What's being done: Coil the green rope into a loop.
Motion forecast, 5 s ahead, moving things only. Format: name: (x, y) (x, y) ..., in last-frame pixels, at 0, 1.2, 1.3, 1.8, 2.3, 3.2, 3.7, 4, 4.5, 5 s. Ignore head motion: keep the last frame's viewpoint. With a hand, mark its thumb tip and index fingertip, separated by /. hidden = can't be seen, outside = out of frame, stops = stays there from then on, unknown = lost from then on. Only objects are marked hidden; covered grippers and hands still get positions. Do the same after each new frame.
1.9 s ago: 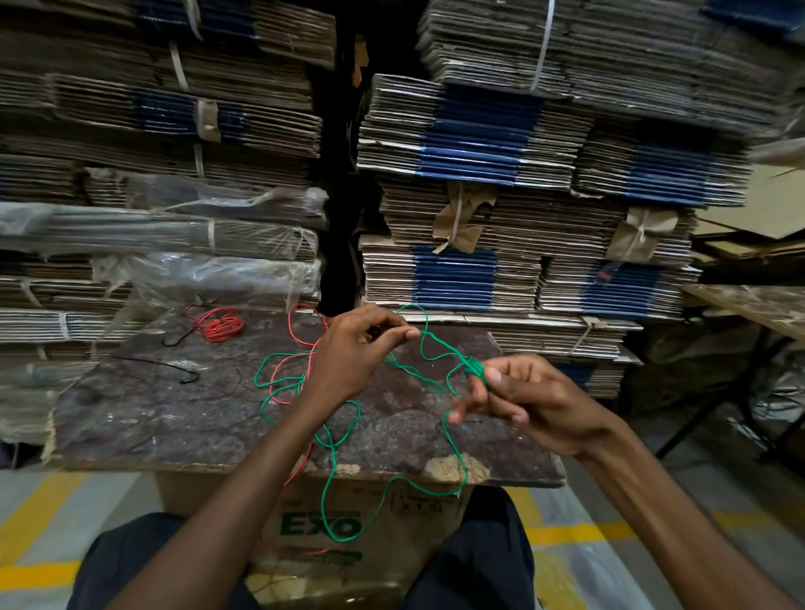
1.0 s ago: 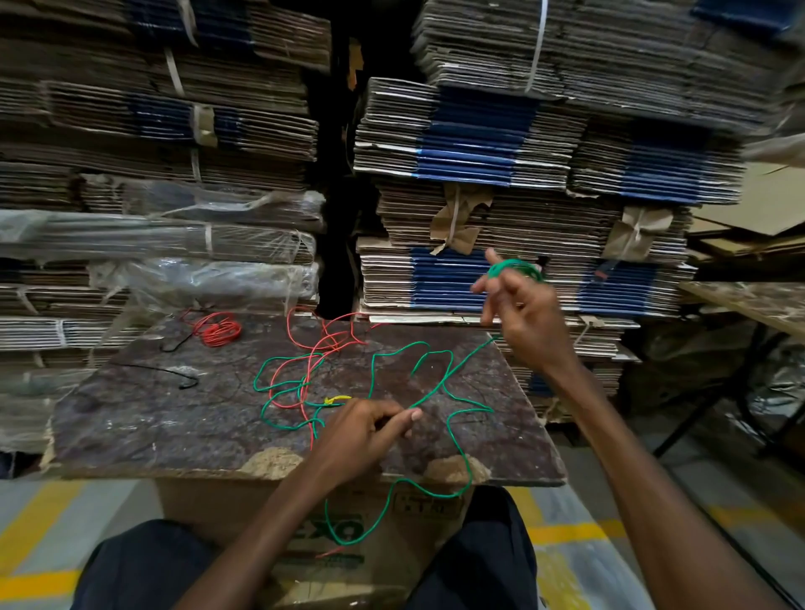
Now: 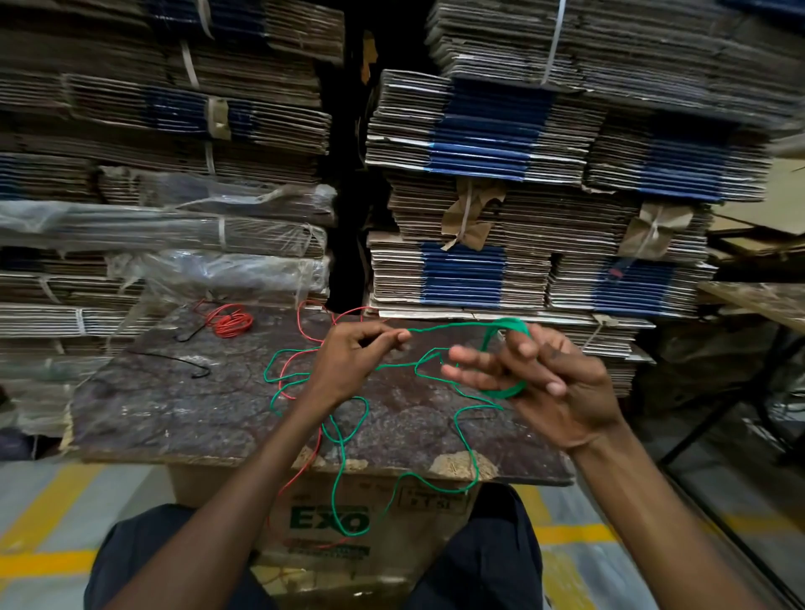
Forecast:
green rope: (434, 356) (437, 337) (442, 340) (457, 335) (458, 326) (450, 344) (471, 327) (475, 323) (484, 365) (454, 361)
left hand: (409, 332)/(408, 345) (415, 335)/(402, 343) (394, 319)/(381, 324) (409, 335)/(400, 340) (445, 350)/(450, 375) (381, 313)/(380, 314) (402, 319)/(406, 316) (449, 370)/(463, 361) (464, 393)/(435, 415) (402, 331)/(394, 336)
right hand: (511, 332)/(504, 352) (489, 313)/(484, 327) (482, 333)/(485, 360) (530, 344)/(511, 363) (549, 255)/(543, 247) (492, 351)/(497, 378) (526, 338)/(515, 365) (565, 270)/(554, 282) (489, 301)/(482, 321) (472, 355)/(489, 377)

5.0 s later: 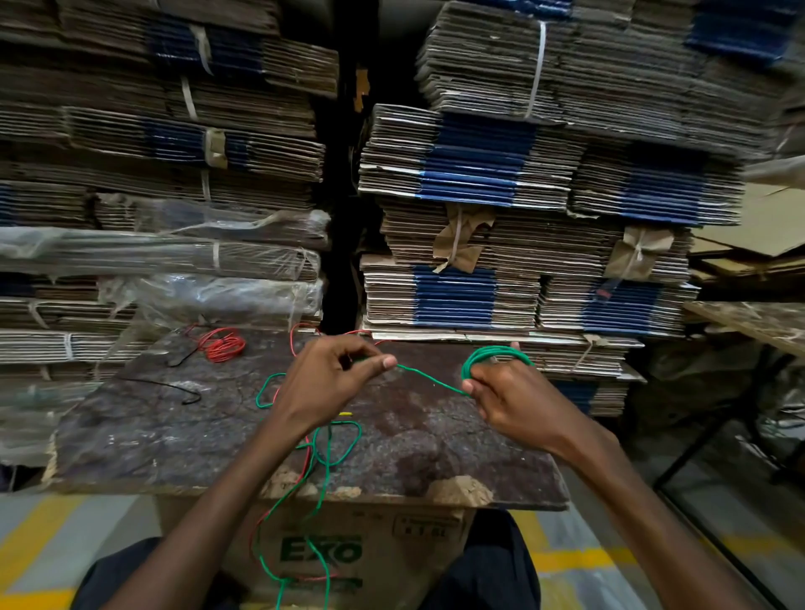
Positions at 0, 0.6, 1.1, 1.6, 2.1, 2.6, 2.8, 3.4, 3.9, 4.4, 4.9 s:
green rope: (447, 386) (470, 363) (479, 329) (473, 322) (462, 406) (486, 324) (487, 324) (474, 338) (465, 376) (497, 306) (474, 301)
left hand: (395, 357)/(386, 361) (400, 354)/(400, 356) (409, 414)/(392, 414) (391, 388)/(376, 398) (357, 358)/(363, 348) (414, 394)/(402, 392) (443, 420)/(435, 415) (391, 386)/(385, 382) (401, 363)/(396, 355) (440, 412)/(426, 403) (416, 397)/(412, 398)
right hand: (464, 380)/(481, 402) (484, 363)/(476, 388) (550, 270)/(541, 273) (465, 329)/(473, 349) (466, 395)/(465, 431) (544, 284)/(526, 299) (538, 269)/(527, 271) (458, 360)/(473, 371) (470, 374)/(466, 403) (552, 256)/(538, 251) (453, 321)/(456, 335)

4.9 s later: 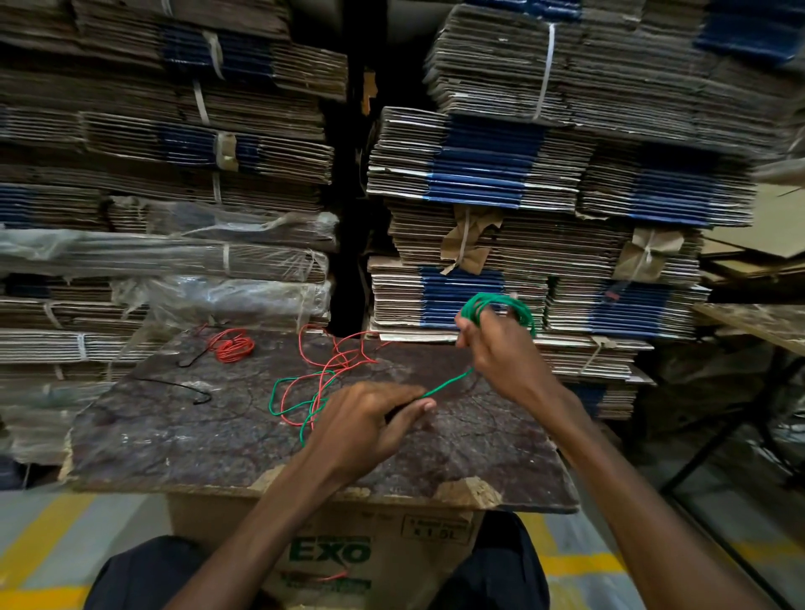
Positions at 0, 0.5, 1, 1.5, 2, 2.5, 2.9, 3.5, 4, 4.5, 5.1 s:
green rope: (484, 303) (476, 379) (490, 350) (514, 302) (487, 337) (490, 354) (511, 325) (517, 285) (485, 355) (494, 338) (562, 269)
left hand: (426, 398)/(422, 399) (412, 346)/(403, 355) (409, 367)/(410, 372) (434, 421)/(422, 417) (415, 382)/(410, 379) (436, 344)/(430, 355) (431, 367)/(423, 388) (431, 400)/(418, 416) (414, 343)/(411, 352) (443, 389)/(441, 415) (451, 437)/(442, 463)
right hand: (463, 323)/(465, 337) (462, 403)/(481, 420) (530, 318)/(529, 346) (562, 262)/(547, 268) (463, 358)/(480, 375) (494, 360)/(494, 391) (569, 288)/(569, 300) (496, 284)/(470, 309) (467, 370)/(473, 398) (534, 308)/(531, 334) (543, 258)/(513, 275)

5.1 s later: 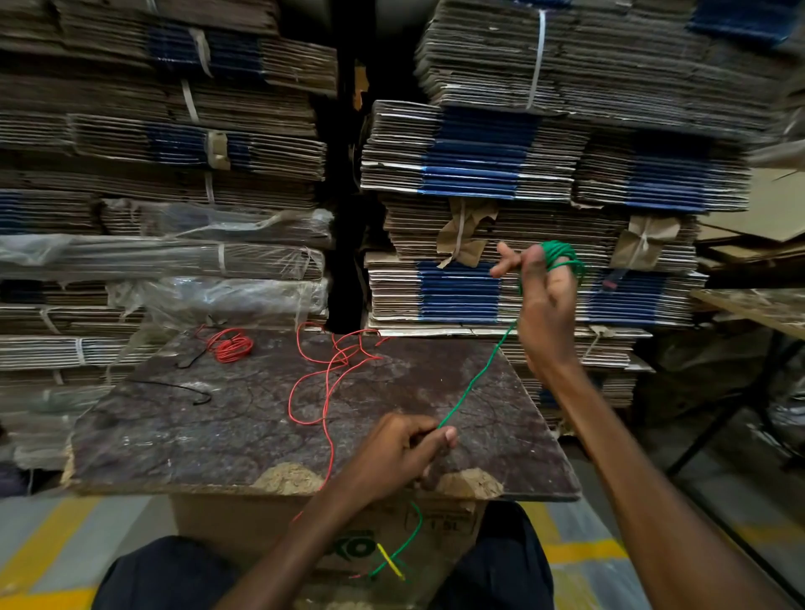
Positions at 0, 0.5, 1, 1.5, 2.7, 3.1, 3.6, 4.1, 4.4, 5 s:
green rope: (557, 258) (507, 331) (484, 335) (486, 303) (479, 361) (482, 343) (490, 295) (481, 354) (479, 381) (489, 328)
left hand: (451, 430)/(443, 455) (373, 359)/(371, 364) (392, 324)/(390, 330) (439, 400)/(422, 413) (397, 374)/(397, 372) (411, 397)/(410, 398) (407, 419)/(391, 435) (372, 357)/(370, 354) (368, 355)/(369, 347) (418, 412)/(411, 411)
right hand: (538, 248)/(509, 266) (475, 360)/(507, 372) (496, 335)/(493, 367) (517, 257)/(497, 270) (473, 359)/(491, 392) (524, 281)/(512, 299) (457, 300)/(453, 325) (446, 390)/(481, 395) (460, 400)/(483, 427) (528, 277)/(521, 302)

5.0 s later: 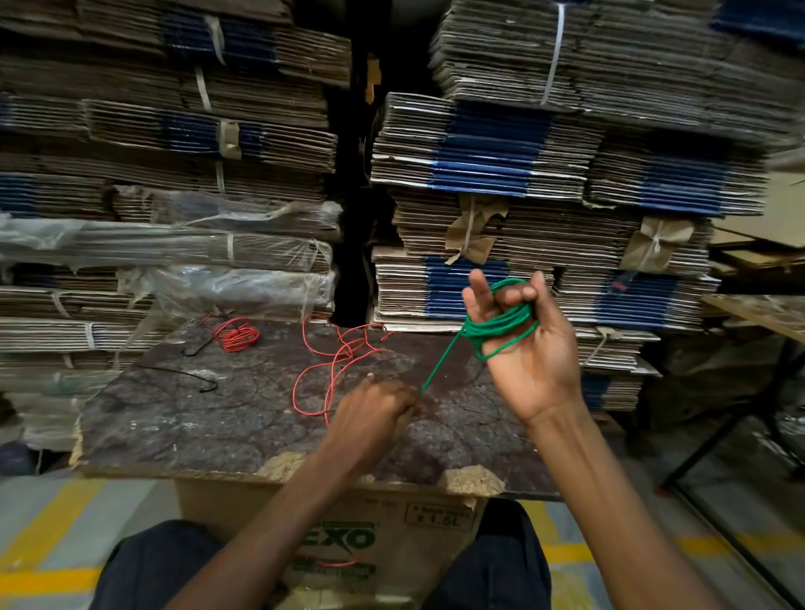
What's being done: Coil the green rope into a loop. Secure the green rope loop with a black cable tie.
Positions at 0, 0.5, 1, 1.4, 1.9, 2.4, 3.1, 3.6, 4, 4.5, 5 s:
green rope: (497, 325) (479, 325) (464, 391) (453, 409) (435, 420) (434, 413) (395, 411) (334, 378) (293, 376) (203, 390) (148, 403)
left hand: (422, 407)/(415, 405) (432, 415)/(406, 423) (416, 391)/(418, 386) (437, 375)/(451, 365) (422, 379)/(452, 390) (414, 373)/(434, 375) (389, 399)/(395, 398) (322, 365)/(330, 372) (284, 361)/(291, 369) (187, 373)/(197, 384) (133, 392)/(108, 420)
right hand: (538, 274)/(530, 299) (443, 336)/(448, 360) (437, 416)/(472, 426) (456, 398)/(486, 423) (443, 392)/(471, 418) (430, 372)/(423, 397) (392, 365)/(381, 397) (341, 367)/(330, 354) (304, 365)/(295, 348) (210, 379)/(203, 366) (218, 389)/(207, 384)

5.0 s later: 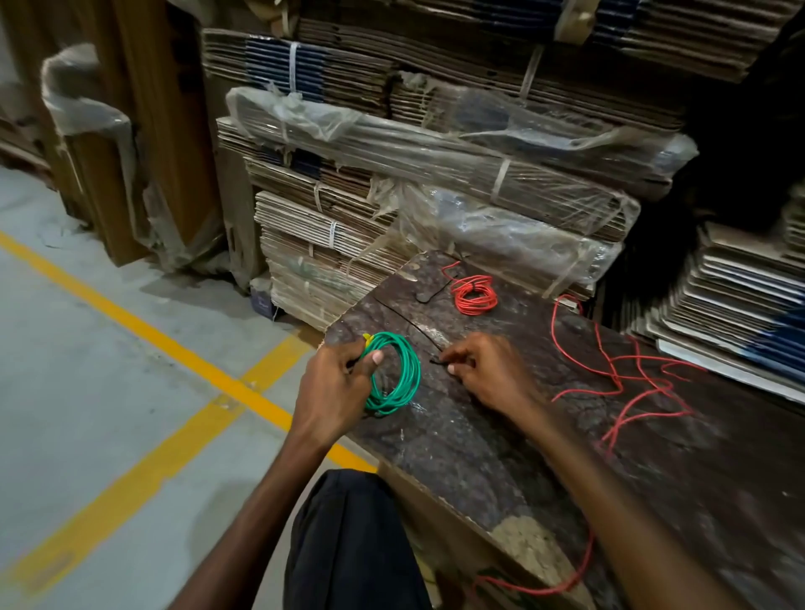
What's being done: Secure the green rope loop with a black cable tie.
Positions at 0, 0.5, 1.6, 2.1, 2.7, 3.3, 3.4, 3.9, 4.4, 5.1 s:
green rope: (391, 374) (414, 378) outside outside outside outside outside outside outside outside
black cable tie: (415, 327) (488, 347) outside outside outside outside outside outside outside outside
left hand: (379, 351)/(352, 380) (406, 353)/(388, 382) outside outside outside outside outside outside outside outside
right hand: (451, 367)/(440, 356) (511, 364)/(510, 360) outside outside outside outside outside outside outside outside

